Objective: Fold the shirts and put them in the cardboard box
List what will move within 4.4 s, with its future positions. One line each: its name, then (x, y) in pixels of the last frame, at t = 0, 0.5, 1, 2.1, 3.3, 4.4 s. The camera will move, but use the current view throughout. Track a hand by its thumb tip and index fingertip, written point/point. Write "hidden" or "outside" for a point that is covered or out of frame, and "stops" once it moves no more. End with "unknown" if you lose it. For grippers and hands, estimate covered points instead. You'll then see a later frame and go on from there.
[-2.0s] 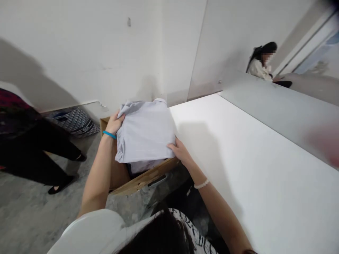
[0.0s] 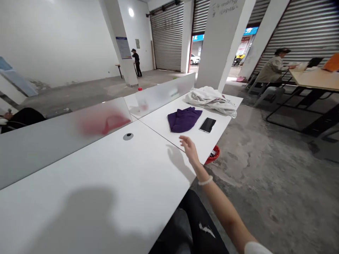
purple button-up shirt: (183, 119) (183, 119) (151, 164) (155, 182) (112, 172) (71, 215)
right hand: (182, 141)/(179, 138) (174, 131)/(175, 129) (157, 197)/(157, 193) (194, 182)/(186, 178) (152, 127)/(151, 121) (135, 149)/(134, 151)

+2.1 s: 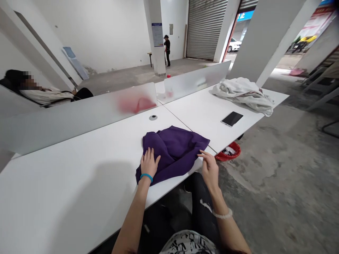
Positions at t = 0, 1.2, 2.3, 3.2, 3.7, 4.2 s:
purple button-up shirt: (172, 152) (142, 135) (121, 149) (145, 162) (138, 154) (143, 164)
right hand: (205, 160)/(198, 156) (177, 105)/(177, 101) (161, 122)/(159, 124) (171, 158)/(168, 154) (166, 110)/(164, 100) (153, 192)/(147, 183)

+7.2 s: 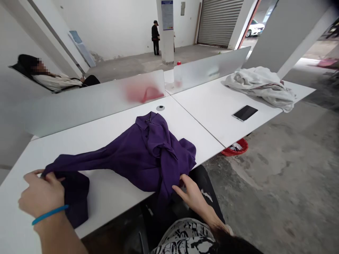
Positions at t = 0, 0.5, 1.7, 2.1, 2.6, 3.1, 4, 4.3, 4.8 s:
purple button-up shirt: (146, 155) (156, 153) (153, 149) (151, 148) (163, 170) (155, 171) (153, 168) (154, 167) (161, 157)
left hand: (55, 171)/(39, 173) (148, 178)/(150, 167) (128, 164)/(127, 150) (161, 174)/(158, 167) (122, 202)/(126, 197) (127, 164)/(127, 169) (128, 158)/(131, 154) (145, 134)/(150, 132) (147, 125)/(147, 121)
right hand: (176, 185)/(180, 186) (218, 137)/(213, 140) (207, 166)/(200, 158) (203, 165)/(200, 160) (250, 152)/(246, 151) (189, 203)/(184, 206) (256, 107)/(249, 97) (178, 137)/(171, 135) (166, 125)/(166, 120)

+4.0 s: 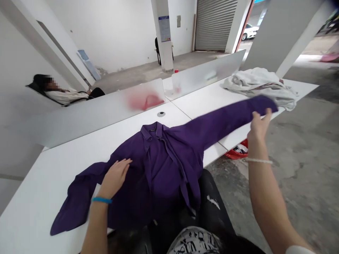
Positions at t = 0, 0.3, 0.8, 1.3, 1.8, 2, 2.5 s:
purple button-up shirt: (154, 173) (156, 172) (163, 162) (161, 155) (155, 158) (153, 160) (157, 161)
left hand: (130, 164)/(133, 160) (146, 139)/(151, 137) (148, 131)/(148, 127) (143, 131)/(145, 128) (146, 129)/(149, 126) (148, 129)/(149, 127) (150, 121)/(150, 120)
right hand: (253, 107)/(246, 98) (178, 140)/(172, 139) (167, 129)/(167, 125) (153, 123)/(153, 125) (160, 133)/(157, 134) (168, 174)/(166, 180) (160, 196)/(160, 195)

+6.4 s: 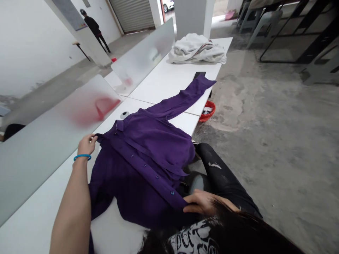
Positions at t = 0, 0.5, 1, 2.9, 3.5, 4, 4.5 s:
left hand: (97, 138)/(98, 137) (117, 134)/(117, 134) (124, 136)/(124, 136) (117, 136)/(114, 136) (117, 136)/(114, 138) (114, 137)/(114, 138) (115, 138)/(111, 136)
right hand: (186, 213)/(188, 215) (188, 182)/(190, 185) (190, 191)/(187, 195) (207, 194)/(211, 194) (184, 175)/(182, 173) (204, 185)/(206, 183) (196, 184)/(192, 181)

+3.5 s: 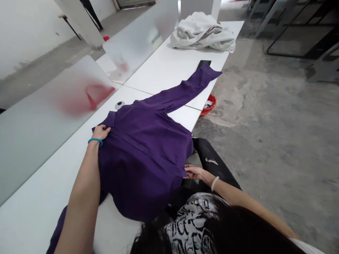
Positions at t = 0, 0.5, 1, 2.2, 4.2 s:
purple button-up shirt: (143, 154) (146, 157) (143, 153) (153, 156) (137, 159)
left hand: (111, 128)/(108, 130) (108, 129)/(107, 130) (109, 130)/(104, 128) (60, 230)/(61, 219) unknown
right hand: (181, 170)/(179, 167) (201, 181)/(203, 180) (193, 181)/(189, 178) (107, 138)/(103, 132) (147, 175)/(137, 165)

